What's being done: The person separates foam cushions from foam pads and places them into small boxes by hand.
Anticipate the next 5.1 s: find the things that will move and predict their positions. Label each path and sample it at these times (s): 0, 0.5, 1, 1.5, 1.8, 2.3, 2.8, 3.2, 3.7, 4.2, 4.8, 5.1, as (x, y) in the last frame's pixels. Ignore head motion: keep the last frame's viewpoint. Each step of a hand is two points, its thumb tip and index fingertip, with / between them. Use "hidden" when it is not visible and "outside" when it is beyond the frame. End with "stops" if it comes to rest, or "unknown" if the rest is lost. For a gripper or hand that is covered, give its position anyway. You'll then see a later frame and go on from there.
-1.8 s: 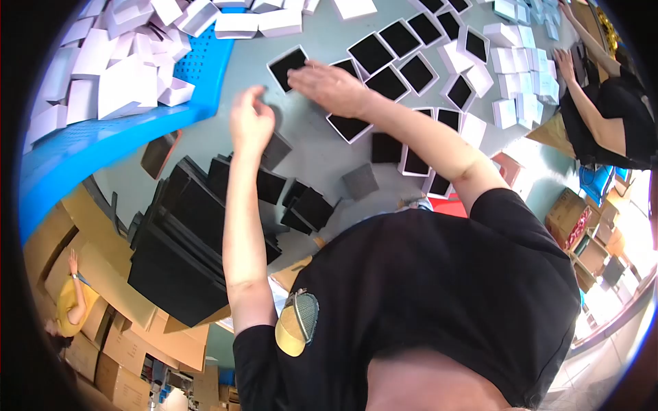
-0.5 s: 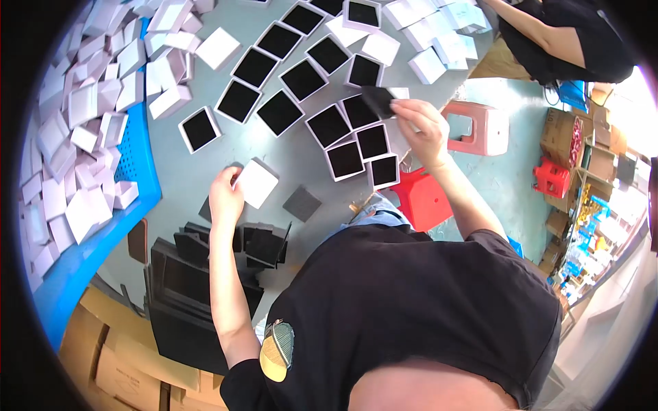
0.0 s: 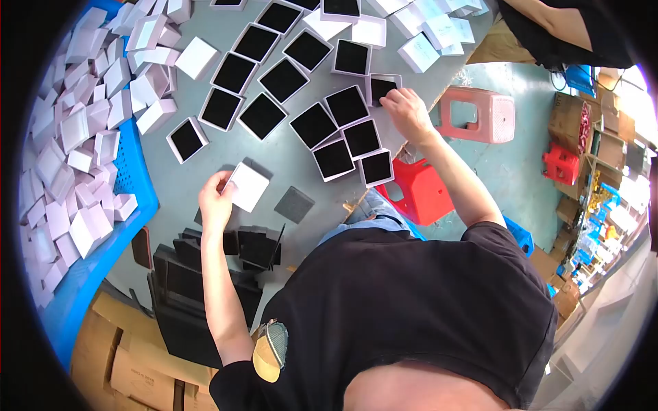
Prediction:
small white box: (247, 185) (301, 145) (244, 177) (273, 178) (273, 181) (274, 183) (273, 185) (270, 184) (268, 186) (269, 188) (252, 189) (252, 189)
black foam square: (294, 204) (294, 204) (333, 109) (374, 26) (363, 32) stops
small white box: (327, 23) (327, 23) (327, 23) (327, 23) (327, 23) (327, 23) (319, 23) (312, 10) outside (309, 7) (310, 2) (310, 2)
small white box with black foam insert: (340, 6) (340, 6) (340, 6) (340, 6) (340, 6) (340, 6) (340, 6) outside outside stops
left hand: (230, 183)/(231, 174) (282, 151)/(287, 146) (234, 179)/(236, 176) (256, 179)/(256, 176) (256, 183)/(257, 178) (258, 184)/(258, 181) (257, 187)/(257, 183) (255, 186)/(255, 182) (254, 188)/(253, 183) (255, 188)/(253, 183) (188, 238)/(180, 224) (182, 233)/(174, 222)
right hand: (389, 107)/(385, 102) (327, 189)/(304, 189) (309, 212)/(303, 206) (381, 13)/(377, 9) (370, 25)/(373, 19) (365, 46)/(363, 36) (337, 36)/(323, 31) (326, 10)/outside (318, 7)/outside outside (233, 184)/(213, 181) (219, 214)/(206, 213)

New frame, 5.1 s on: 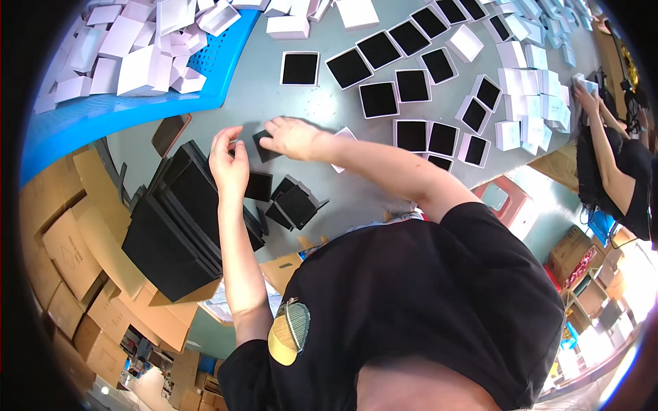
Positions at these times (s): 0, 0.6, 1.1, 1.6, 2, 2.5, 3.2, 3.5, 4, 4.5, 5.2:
small white box with black foam insert: (299, 69) (299, 69) (299, 69) (299, 69) (299, 69) (301, 68) (351, 77) stops
small white box: (342, 148) (342, 148) (342, 148) (334, 152) (344, 147) (356, 148) stops
small white box: (465, 43) (465, 43) (465, 43) (465, 43) (465, 43) (465, 43) (473, 40) (480, 41) stops
black foam square: (267, 145) (282, 118) (338, 150) (332, 152) (340, 151) (356, 148) stops
black foam square: hidden (278, 123) (289, 118) (290, 107) (289, 110) (445, 56) (473, 44) (480, 41) stops
bunch of black foam pieces: (294, 203) (294, 203) (294, 203) (294, 203) (294, 203) (294, 203) (294, 203) (293, 203) (300, 147) (305, 147) (313, 144)
left hand: (238, 144)/(239, 128) (289, 133)/(271, 104) (286, 136)/(277, 107) (296, 150)/(300, 108) (328, 157)/(333, 123) (288, 93)/(278, 62) (303, 94)/(308, 69) (243, 211)/(237, 196) (285, 176)/(261, 151) (310, 180)/(278, 174) (289, 156)/(287, 158)
right hand: (280, 151)/(268, 142) (297, 134)/(292, 129) (355, 169)/(346, 160) (347, 165)/(338, 157) (341, 152)/(330, 141) (414, 68)/(411, 62) (474, 44)/(477, 42) (331, 195)/(304, 175) (307, 171)/(282, 136) (302, 162)/(280, 130) (306, 146)/(303, 129)

